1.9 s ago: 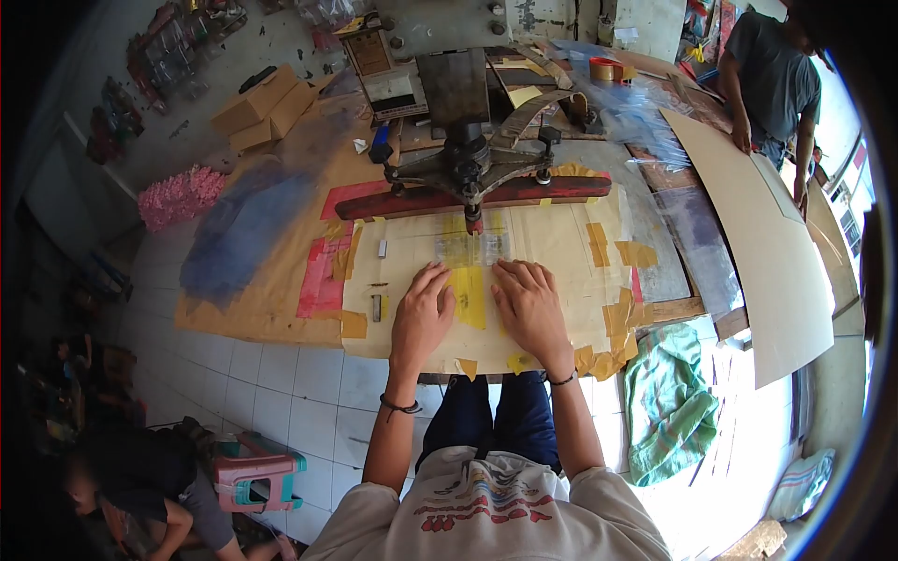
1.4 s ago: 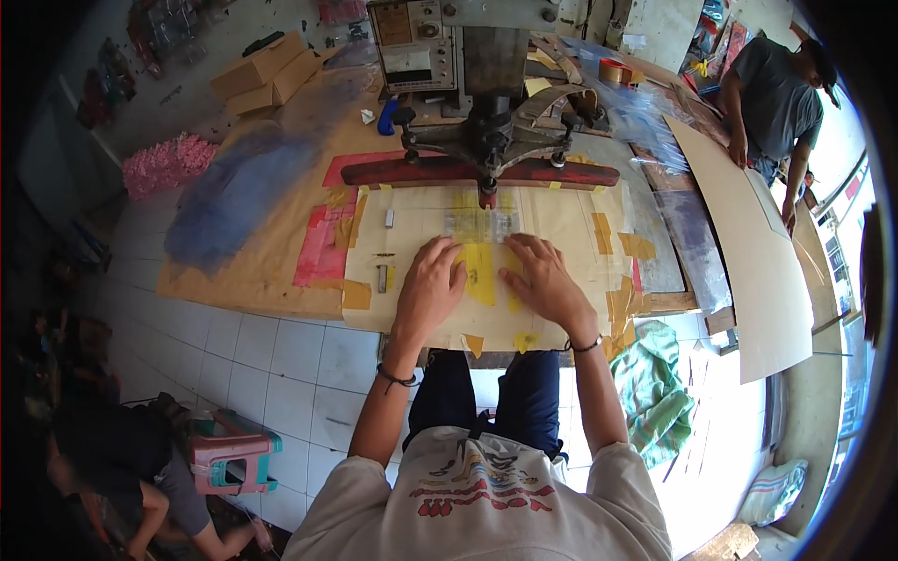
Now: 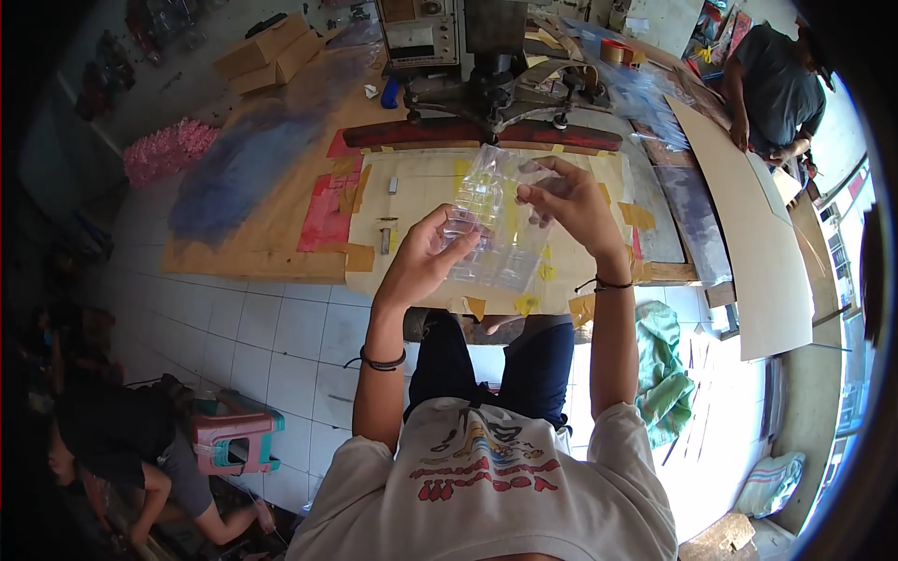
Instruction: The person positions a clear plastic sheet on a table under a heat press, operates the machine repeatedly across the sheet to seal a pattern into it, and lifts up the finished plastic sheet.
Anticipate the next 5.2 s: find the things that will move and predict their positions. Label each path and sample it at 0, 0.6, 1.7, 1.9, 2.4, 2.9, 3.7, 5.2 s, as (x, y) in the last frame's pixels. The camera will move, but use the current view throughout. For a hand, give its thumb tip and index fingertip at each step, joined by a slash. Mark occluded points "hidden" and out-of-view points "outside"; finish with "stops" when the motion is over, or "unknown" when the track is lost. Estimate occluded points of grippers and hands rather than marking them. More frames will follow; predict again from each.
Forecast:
clear plastic sheet: (495, 217) (496, 226) (491, 214) (491, 190) stops
left hand: (477, 238)/(480, 215) (454, 231)/(469, 202) (485, 241)/(469, 205) (488, 214)/(469, 181) (489, 204)/(470, 173) (489, 205)/(466, 175) (486, 202)/(463, 175) (475, 202)/(459, 177)
right hand: (523, 189)/(522, 169) (538, 186)/(534, 156) (514, 242)/(519, 214) (510, 211)/(513, 188) (507, 197)/(514, 176) (500, 205)/(515, 180) (502, 210)/(513, 188) (500, 212)/(512, 196)

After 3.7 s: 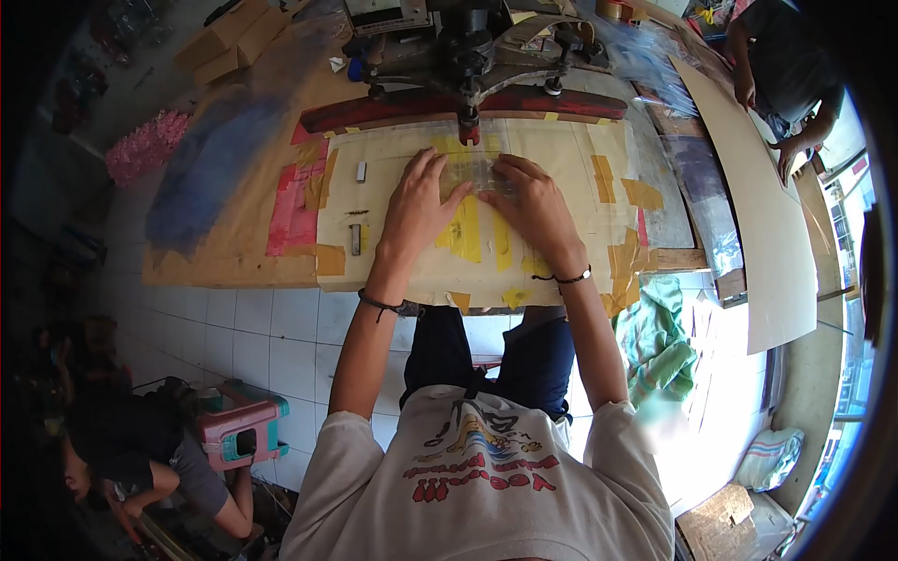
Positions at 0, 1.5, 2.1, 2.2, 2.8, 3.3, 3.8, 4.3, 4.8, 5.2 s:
left hand: (468, 185)/(440, 154) (455, 186)/(436, 156) (454, 186)/(436, 157) (454, 187)/(436, 157) (453, 185)/(436, 156) (455, 187)/(437, 156) (454, 222)/(436, 179) stops
right hand: (486, 195)/(499, 167) (483, 198)/(497, 176) (484, 198)/(498, 176) (483, 198)/(497, 176) (484, 197)/(497, 175) (486, 198)/(497, 176) (492, 220)/(502, 183) (494, 218)/(502, 182) unknown

